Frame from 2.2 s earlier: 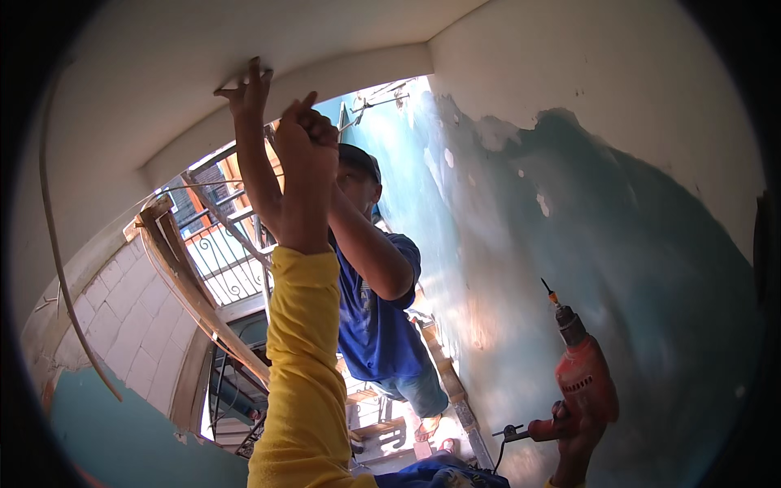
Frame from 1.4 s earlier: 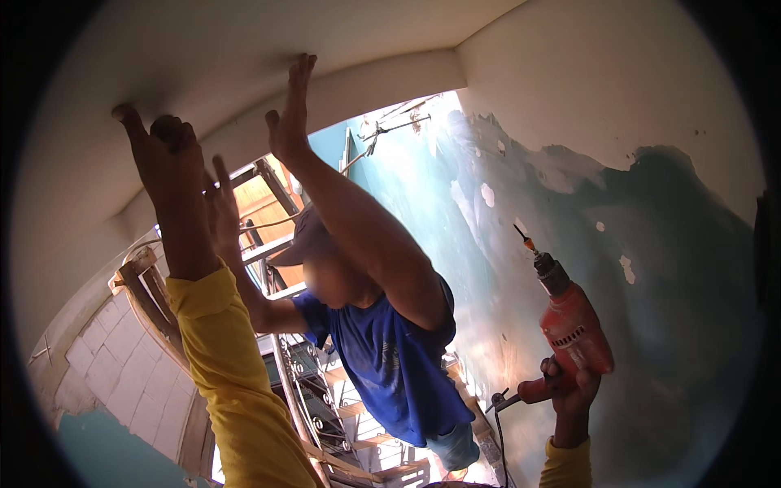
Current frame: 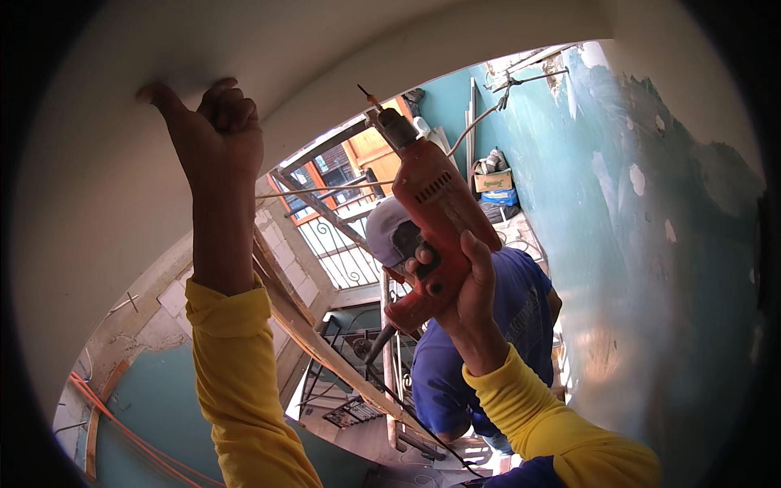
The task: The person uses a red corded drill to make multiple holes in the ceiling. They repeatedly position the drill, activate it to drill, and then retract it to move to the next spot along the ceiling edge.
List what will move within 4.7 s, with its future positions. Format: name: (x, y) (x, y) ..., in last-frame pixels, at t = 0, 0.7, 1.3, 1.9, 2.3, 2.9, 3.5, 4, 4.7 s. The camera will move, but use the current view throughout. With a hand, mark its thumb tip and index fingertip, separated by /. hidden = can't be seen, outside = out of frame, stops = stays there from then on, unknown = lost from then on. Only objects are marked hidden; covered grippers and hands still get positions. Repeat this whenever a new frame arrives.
red corded drill: (439, 205) (375, 157) (369, 155) (363, 155) (360, 152) (359, 149) stops
black screw: (364, 90) (335, 72) (331, 73) (328, 71) (326, 70) hidden hidden hidden hidden
left hand: (143, 94)/(238, 76) (125, 96)/(221, 79) stops
right hand: (472, 232)/(429, 233) (389, 170)/(368, 167) (386, 168)/(361, 167) (379, 168)/(357, 166) (374, 165)/(353, 163) (371, 162)/(352, 160) (370, 162)/(355, 159) (369, 161)/(358, 156) (365, 164)/(359, 154)

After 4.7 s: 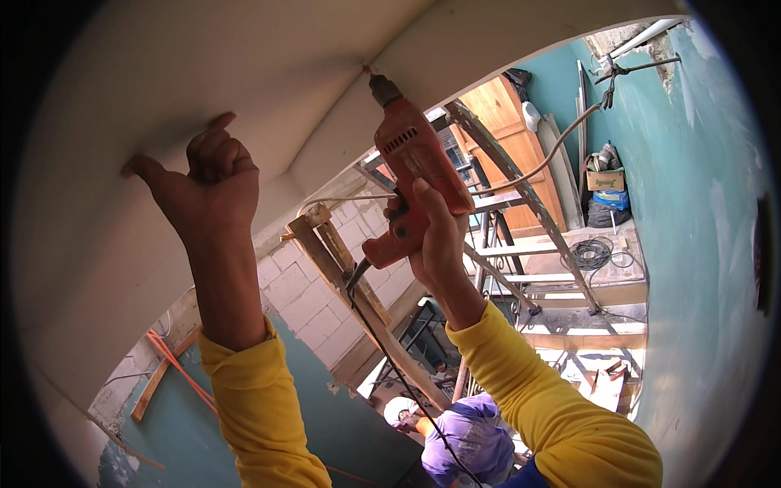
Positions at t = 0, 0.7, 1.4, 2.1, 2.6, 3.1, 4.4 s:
red corded drill: (417, 159) (417, 159) (415, 155) (414, 150) (423, 151) (507, 270) (565, 418)
left hand: (125, 166)/(227, 110) (123, 166)/(226, 113) (123, 164)/(226, 112) (125, 165)/(226, 111) (130, 165)/(228, 115) (158, 147)/(223, 124) (499, 448)/(504, 447)
right hand: (419, 187)/(419, 169) (419, 185)/(421, 165) (414, 184)/(420, 165) (410, 181)/(416, 161) (413, 182)/(422, 163) (516, 306)/(511, 278) (586, 431)/(566, 417)

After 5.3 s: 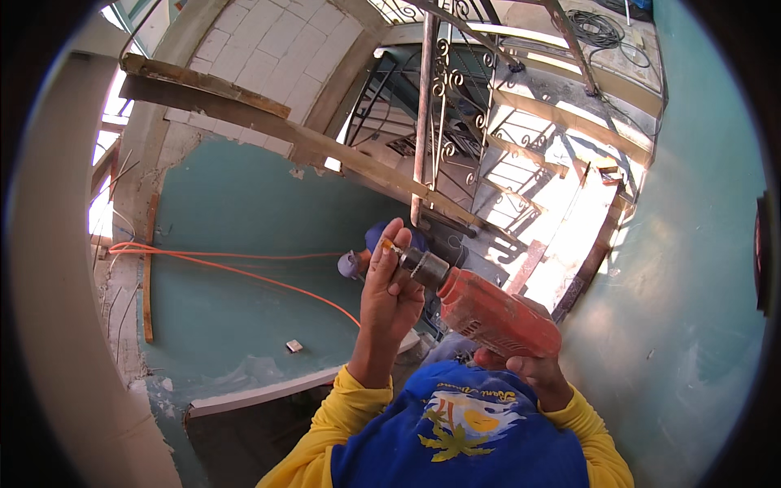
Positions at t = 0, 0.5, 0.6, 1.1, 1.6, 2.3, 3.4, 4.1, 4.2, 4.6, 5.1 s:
red corded drill: (491, 315) (486, 320) (479, 324) (463, 341) (446, 361) (449, 375) hidden hidden hidden hidden hidden
left hand: (383, 246)/(394, 222) (353, 237)/(368, 211) (345, 244)/(359, 219) (344, 251)/(354, 228) (335, 258)/(345, 238) (315, 270)/(323, 233) unknown
right hand: (508, 366)/(503, 302) (491, 375)/(494, 318) (482, 380)/(485, 327) (462, 384)/(476, 319) (451, 398)/(468, 330) (456, 428)/(475, 362) unknown

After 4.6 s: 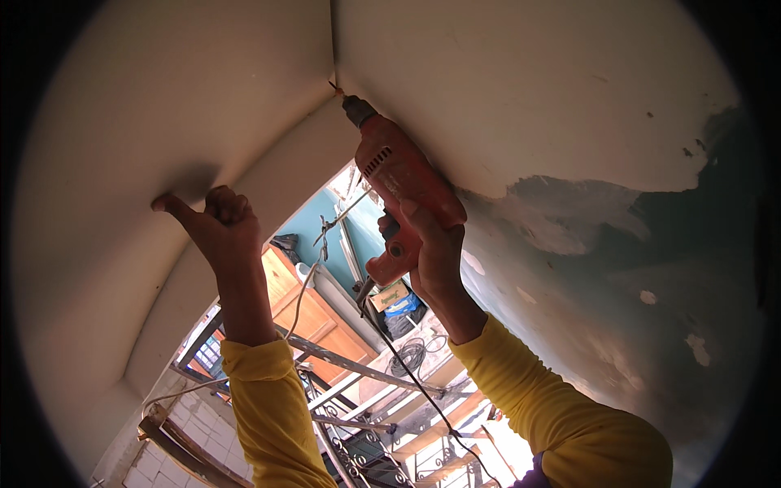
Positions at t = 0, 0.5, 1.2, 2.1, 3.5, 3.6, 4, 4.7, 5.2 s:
red corded drill: (404, 177) (405, 176) (400, 175) (394, 173) (461, 307) (465, 311) (464, 327) (489, 318) (501, 174)
left hand: (152, 209)/(196, 182) (151, 208)/(197, 180) (147, 207)/(209, 209) (149, 208)/(196, 176) (316, 220)/(328, 201) (315, 220)/(331, 200) (310, 218)/(326, 200) (316, 186)/(357, 166) (441, 72)/(454, 105)
right hand: (407, 203)/(407, 188) (405, 204)/(408, 186) (404, 201)/(405, 187) (393, 199)/(397, 185) (472, 350)/(468, 311) (477, 360)/(471, 318) (470, 386)/(477, 318) (509, 376)/(497, 320) (490, 228)/(506, 178)

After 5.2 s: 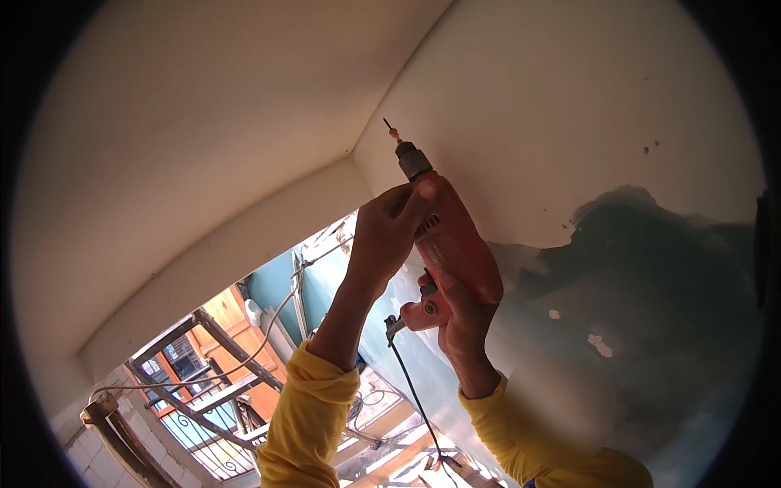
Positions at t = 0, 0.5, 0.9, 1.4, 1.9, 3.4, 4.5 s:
red corded drill: (453, 242) (452, 225) (446, 221) (449, 220) (450, 218) (473, 223) (540, 181)
black screw: (387, 123) (386, 106) (379, 104) (384, 110) (387, 111) (412, 81) (448, 18)
left hand: (431, 180)/(431, 195) (436, 168)/(433, 188) (427, 165)/(427, 183) (429, 167)/(425, 183) (427, 173)/(419, 180) (449, 173)/(444, 177) (525, 105)/(503, 128)
right hand: (442, 273)/(456, 244) (441, 250)/(449, 223) (437, 246)/(446, 217) (434, 249)/(445, 220) (435, 246)/(445, 220) (457, 259)/(481, 216) (520, 225)/(542, 181)

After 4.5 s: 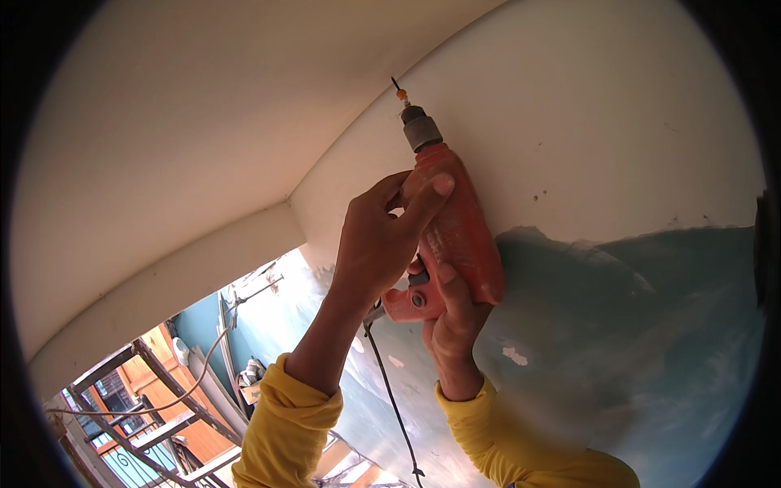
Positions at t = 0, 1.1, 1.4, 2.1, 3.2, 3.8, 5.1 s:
red corded drill: (455, 232) (436, 225) (434, 223) (431, 218) (431, 442) outside outside
black screw: (395, 83) (351, 92) (349, 91) hidden (359, 73) hidden hidden
left hand: (449, 179)/(429, 190) (259, 79)/(337, 114) (257, 82)/(338, 114) (264, 90)/(335, 121) outside outside outside
right hand: (440, 265)/(457, 231) (415, 274)/(445, 229) (412, 271)/(443, 226) (411, 263)/(441, 220) (448, 460)/(435, 438) outside outside

